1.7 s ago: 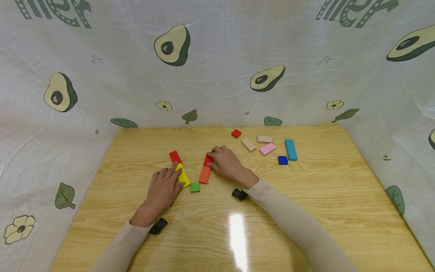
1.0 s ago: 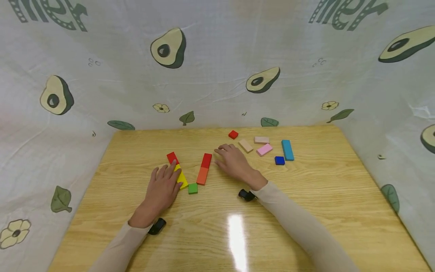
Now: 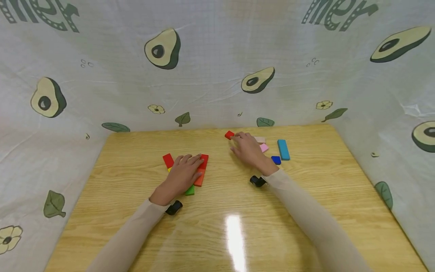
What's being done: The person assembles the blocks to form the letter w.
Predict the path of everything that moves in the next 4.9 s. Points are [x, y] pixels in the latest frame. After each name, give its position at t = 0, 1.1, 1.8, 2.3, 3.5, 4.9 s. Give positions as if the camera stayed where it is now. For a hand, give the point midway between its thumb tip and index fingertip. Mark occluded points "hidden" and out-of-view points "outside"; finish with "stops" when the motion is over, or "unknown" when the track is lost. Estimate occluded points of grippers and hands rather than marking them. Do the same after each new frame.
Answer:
small red square block: [230, 135] [228, 136] [227, 138] [224, 141] [214, 152] [212, 153]
right hand: [232, 143] [230, 136] [230, 137] [225, 142] [215, 154] [235, 148]

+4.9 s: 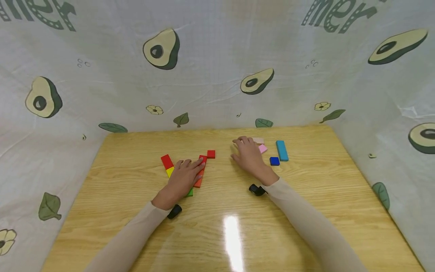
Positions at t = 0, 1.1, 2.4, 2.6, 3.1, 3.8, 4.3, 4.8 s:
pink rectangular block: [262, 149] [258, 151] [235, 161] [230, 163] [224, 164] stops
right hand: [234, 148] [261, 152] [236, 163] [230, 165] [223, 165] [221, 166] [221, 165] [239, 153]

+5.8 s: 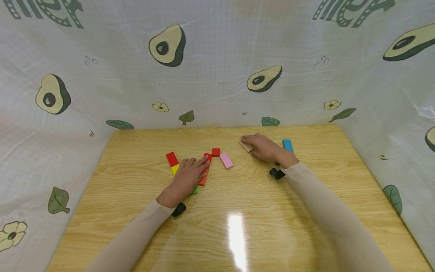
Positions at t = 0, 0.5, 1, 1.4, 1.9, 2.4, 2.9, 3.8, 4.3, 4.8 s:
tan wooden rectangular block: [246, 146] [245, 149] [243, 158] [242, 169] [239, 178] [237, 178] stops
right hand: [247, 145] [246, 150] [245, 159] [243, 171] [240, 180] [239, 180] [237, 180] [235, 179] [249, 173] [271, 166]

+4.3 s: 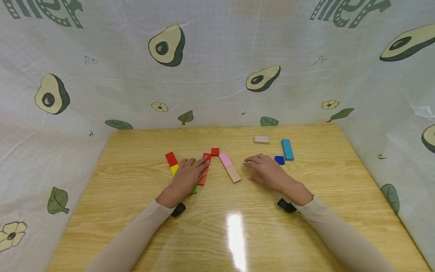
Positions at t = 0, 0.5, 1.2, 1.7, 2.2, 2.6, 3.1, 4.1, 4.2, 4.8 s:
small dark blue square block: [279, 160] [280, 160] [280, 160] [280, 161] [277, 163] [263, 171] [251, 181] [247, 182] stops
left hand: [208, 170] [207, 171] [231, 169] [232, 172] stops
right hand: [248, 173] [270, 165] [282, 163] [279, 164] [277, 166] [263, 174] [250, 184] [245, 187] [245, 185] [274, 161]

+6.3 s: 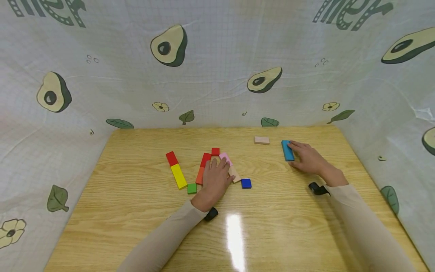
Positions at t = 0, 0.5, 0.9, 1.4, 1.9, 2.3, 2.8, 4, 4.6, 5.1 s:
long light blue block: [287, 150] [287, 150] [286, 150] [282, 156] [270, 162] [260, 167] [256, 168] stops
right hand: [291, 153] [289, 152] [288, 152] [283, 156] [269, 163] [261, 168] [256, 171] [255, 172] [266, 155] [275, 146]

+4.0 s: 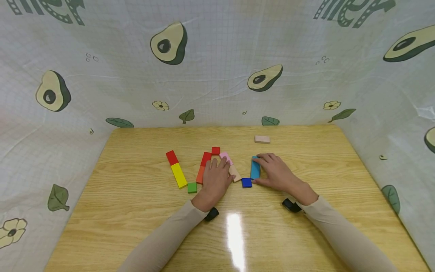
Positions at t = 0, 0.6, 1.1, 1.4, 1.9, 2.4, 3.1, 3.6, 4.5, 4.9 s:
pale pinkish-beige rectangular block: [262, 139] [262, 139] [262, 139] [262, 139] [262, 139] [260, 139] [260, 139] [259, 139] [259, 142] [258, 147]
right hand: [255, 171] [266, 154] [276, 145] [273, 144] [271, 144] [267, 147] [264, 140] [262, 140] [261, 142] [261, 147]

